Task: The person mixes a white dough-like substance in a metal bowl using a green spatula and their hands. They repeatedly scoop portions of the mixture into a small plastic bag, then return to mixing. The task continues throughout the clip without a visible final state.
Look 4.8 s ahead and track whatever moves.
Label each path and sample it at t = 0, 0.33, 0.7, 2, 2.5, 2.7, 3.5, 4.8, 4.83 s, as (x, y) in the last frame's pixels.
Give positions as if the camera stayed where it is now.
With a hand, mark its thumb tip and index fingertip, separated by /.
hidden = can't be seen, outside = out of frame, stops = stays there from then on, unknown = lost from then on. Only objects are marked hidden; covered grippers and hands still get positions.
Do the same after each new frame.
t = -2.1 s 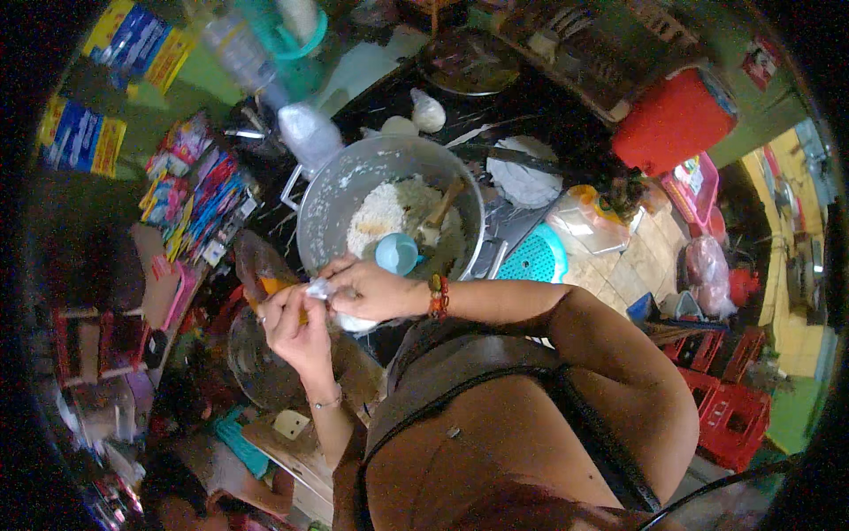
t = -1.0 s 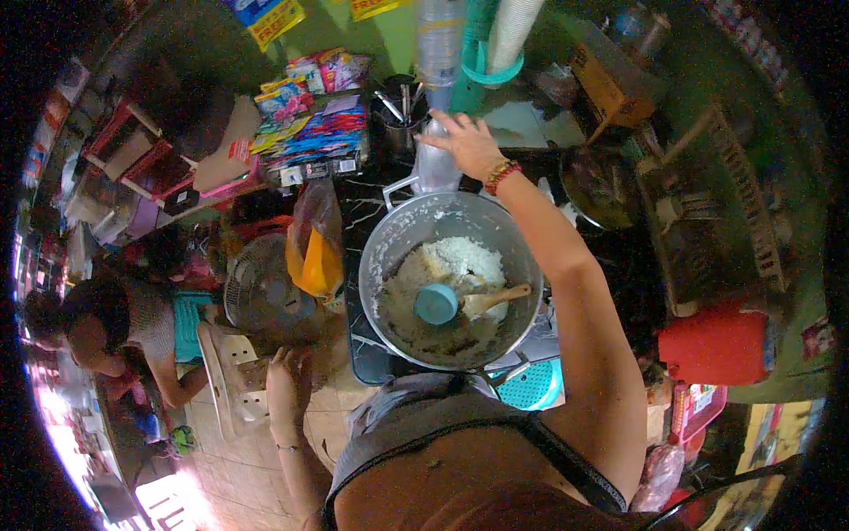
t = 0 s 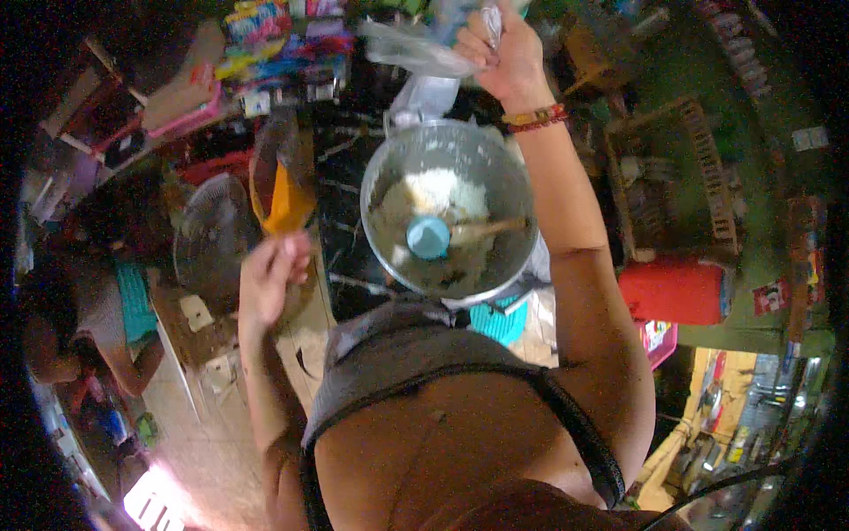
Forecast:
small clear plastic bag: (422, 50) (370, 206) (440, 194) (272, 227) (304, 214) (327, 229) (341, 229) (340, 239) (339, 238)
teal measuring cup: (427, 238) (427, 238) (427, 238) (426, 227) (411, 198) stops
wooden spatula: (486, 230) (486, 230) (486, 230) (486, 230) (486, 230) (475, 235) (453, 192) (471, 203) (470, 201)
left hand: (289, 240)/(303, 233) (364, 165)/(378, 151) (388, 152)/(404, 144) (282, 248)/(262, 205) (347, 237)/(335, 194) (380, 244)/(356, 203) (389, 243)/(367, 205) stops
right hand: (504, 4)/(485, 23) (426, 230)/(424, 214) (469, 174)/(481, 165) (453, 234)/(458, 229) (447, 213)/(459, 209) (501, 225)/(504, 216) (465, 182)/(469, 180) (501, 202)/(500, 201) (503, 200)/(502, 200)

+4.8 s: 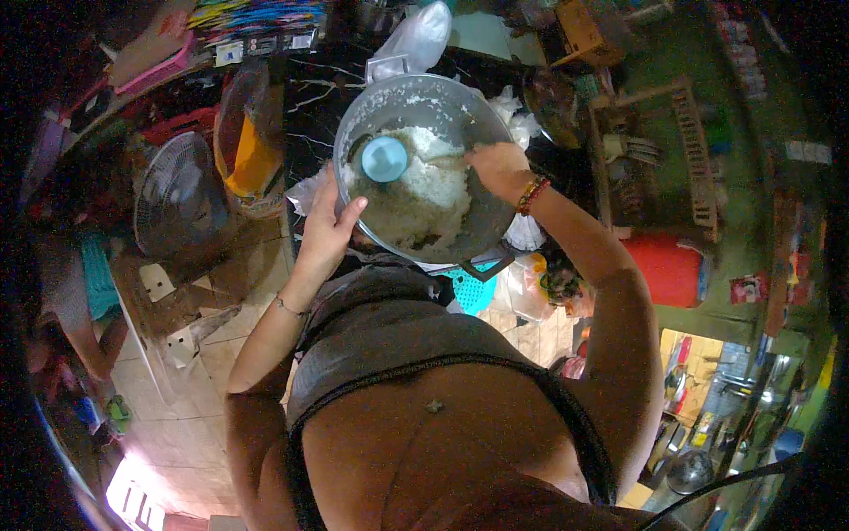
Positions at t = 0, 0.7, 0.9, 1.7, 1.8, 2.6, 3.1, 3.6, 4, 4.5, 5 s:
small clear plastic bag: (305, 195) (307, 192) (307, 195) (308, 196) (309, 199) (312, 196) (308, 197) (309, 199) (309, 201) (299, 206) (299, 217)
wooden spatula: (448, 161) (436, 183) (442, 196) (436, 134) (440, 145) (452, 169) (449, 157) (453, 160) (443, 216) (446, 201) (434, 211)
left hand: (362, 200)/(335, 165) (366, 203)/(335, 162) (371, 213)/(338, 165) (369, 215)/(344, 165) (368, 217)/(343, 168) (373, 219)/(344, 169) (374, 216)/(344, 168) (374, 219)/(339, 168) (375, 219)/(341, 168) (376, 244)/(339, 178) (373, 248)/(338, 189)
right hand: (481, 164)/(480, 163) (452, 195)/(460, 194) (461, 208)/(470, 210) (456, 148)/(459, 149) (469, 158)/(472, 160) (468, 182)/(476, 184) (470, 177)/(473, 175) (477, 181)/(481, 181) (465, 228)/(467, 228) (468, 199)/(473, 195) (448, 209)/(450, 204)

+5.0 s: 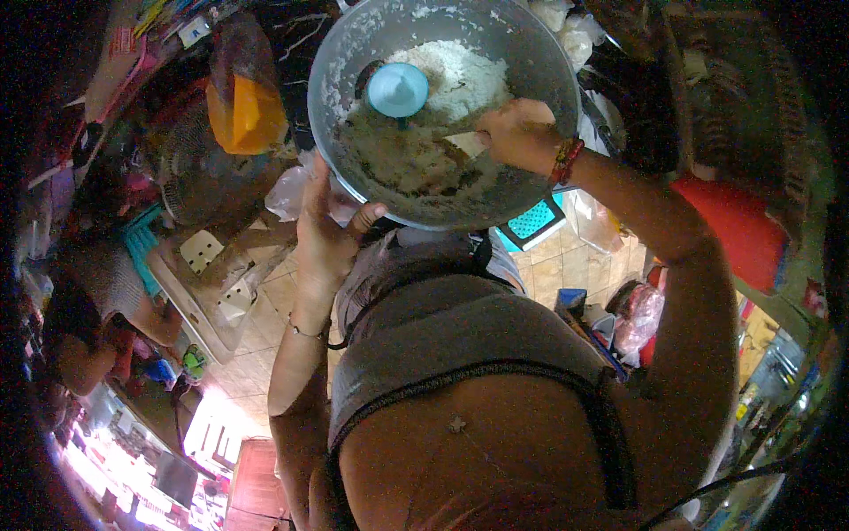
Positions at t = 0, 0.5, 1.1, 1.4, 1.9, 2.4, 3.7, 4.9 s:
wooden spatula: (468, 142) (462, 169) (447, 133) (451, 136) (458, 141) (403, 151) hidden (415, 114)
right hand: (486, 137)/(489, 130) (478, 175)/(491, 174) (457, 127)/(475, 118) (432, 183)/(434, 176) (478, 134)/(486, 129) (424, 147)/(436, 140) (419, 162)/(425, 158) (435, 120)/(447, 116)

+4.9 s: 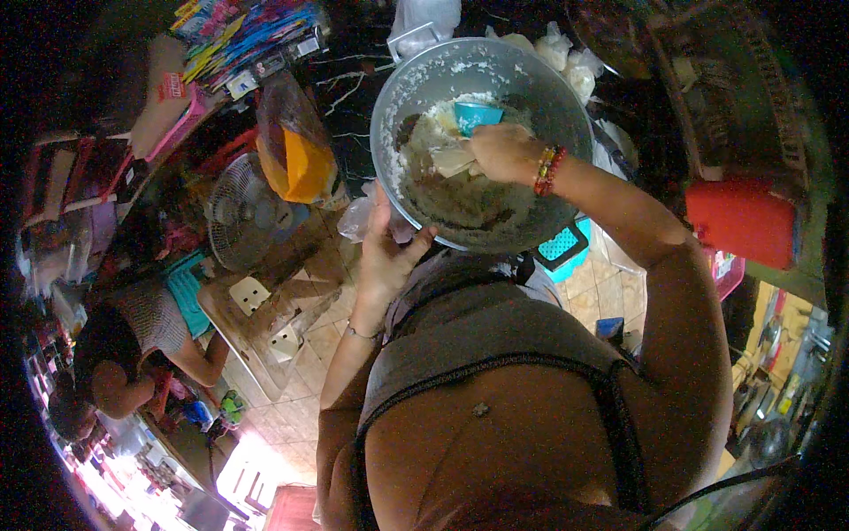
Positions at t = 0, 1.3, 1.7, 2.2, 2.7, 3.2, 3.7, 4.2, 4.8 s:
wooden spatula: (455, 159) (455, 120) (437, 130) (414, 143) (423, 135) (429, 141) (427, 151) (420, 153) (452, 188)
right hand: (473, 164)/(483, 159) (465, 108)/(470, 107) (442, 148)/(449, 147) (437, 148)/(439, 142) (450, 142)/(448, 137) (455, 149)/(454, 146) (453, 166)/(456, 159) (447, 178)/(448, 169) (464, 176)/(461, 167)

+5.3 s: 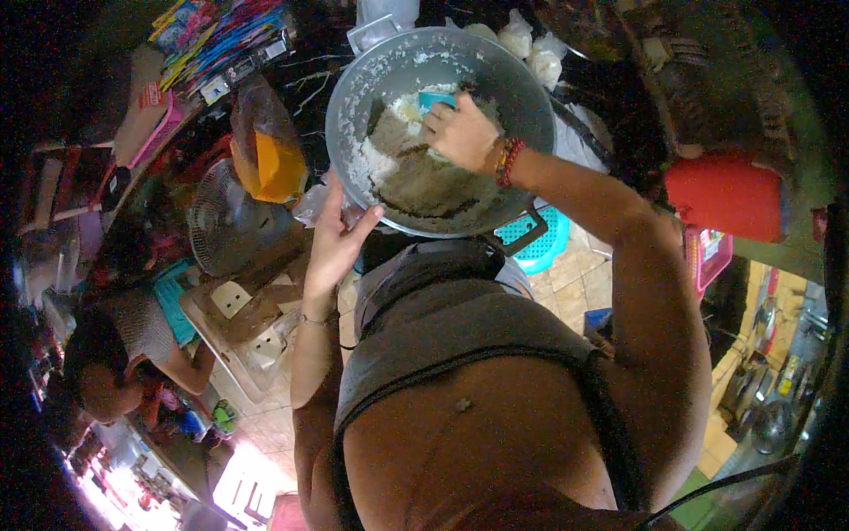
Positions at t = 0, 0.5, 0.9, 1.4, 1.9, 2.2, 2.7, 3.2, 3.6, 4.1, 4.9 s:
small clear plastic bag: (312, 206) (321, 203) (321, 202) (322, 202) (321, 201) (322, 201) (326, 201) (356, 201) (371, 195) (375, 194) (330, 212)
teal measuring cup: (436, 102) (436, 102) (436, 102) (436, 102) (436, 102) (436, 102) (436, 102) (436, 102) (479, 100) (480, 100) (442, 163)
wooden spatula: (427, 139) (445, 150) (405, 159) (436, 170) (432, 148) (411, 165) (445, 180) hidden hidden hidden (512, 152)
large metal pot: (439, 131) (437, 133) (435, 132) (434, 132) (429, 132) (434, 131) (436, 134) (449, 126) (478, 122) (483, 131) (437, 135)
left hand: (381, 207)/(344, 162) (388, 208)/(346, 158) (389, 209)/(347, 162) (391, 210)/(344, 165) (391, 210)/(338, 162) (391, 211)/(343, 164) (393, 209)/(349, 163) (426, 207)/(377, 162) (443, 191)/(395, 155) (446, 194)/(398, 160) (393, 208)/(353, 170)
right hand: (443, 138)/(441, 136) (473, 147)/(466, 146) (440, 156)/(432, 148) (479, 165)/(469, 156) (476, 160)/(468, 151) (448, 174)/(447, 169) (495, 177)/(500, 177) (519, 132)/(512, 116) (495, 104)/(505, 90) (505, 90)/(515, 80) (477, 180)/(472, 174)

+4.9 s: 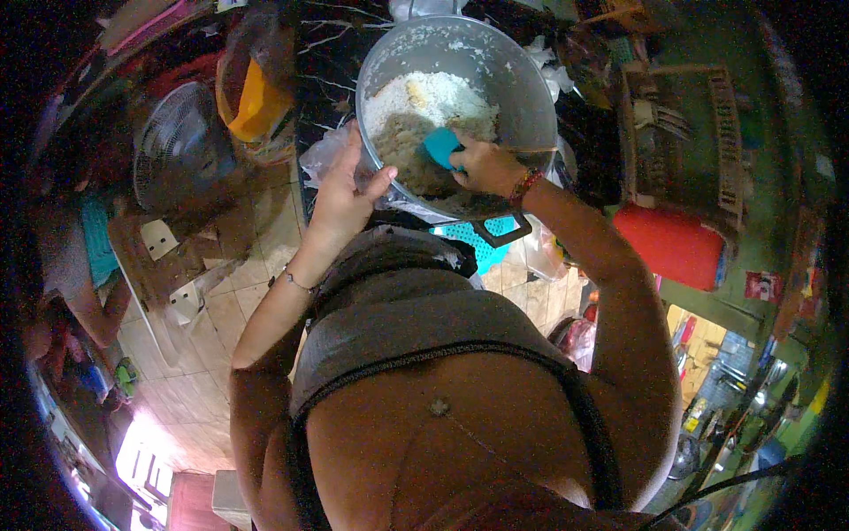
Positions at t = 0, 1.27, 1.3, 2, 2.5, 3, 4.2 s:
small clear plastic bag: (324, 157) (323, 156) (315, 153) (436, 32) (456, 103) (461, 104) (370, 46)
teal measuring cup: (443, 146) (391, 126) (393, 125) (501, 62) (477, 91) (524, 78) (413, 159)
left hand: (393, 172)/(362, 122) (384, 176)/(353, 119) (382, 174)/(349, 117) outside (450, 106)/(455, 53) (447, 68)/(460, 26) (377, 70)/(352, 29)
right hand: (461, 173)/(457, 167) (410, 125)/(416, 136) (412, 124)/(419, 134) (528, 72)/(523, 64) (462, 53)/(478, 54) (526, 21)/(515, 39) (427, 184)/(422, 174)

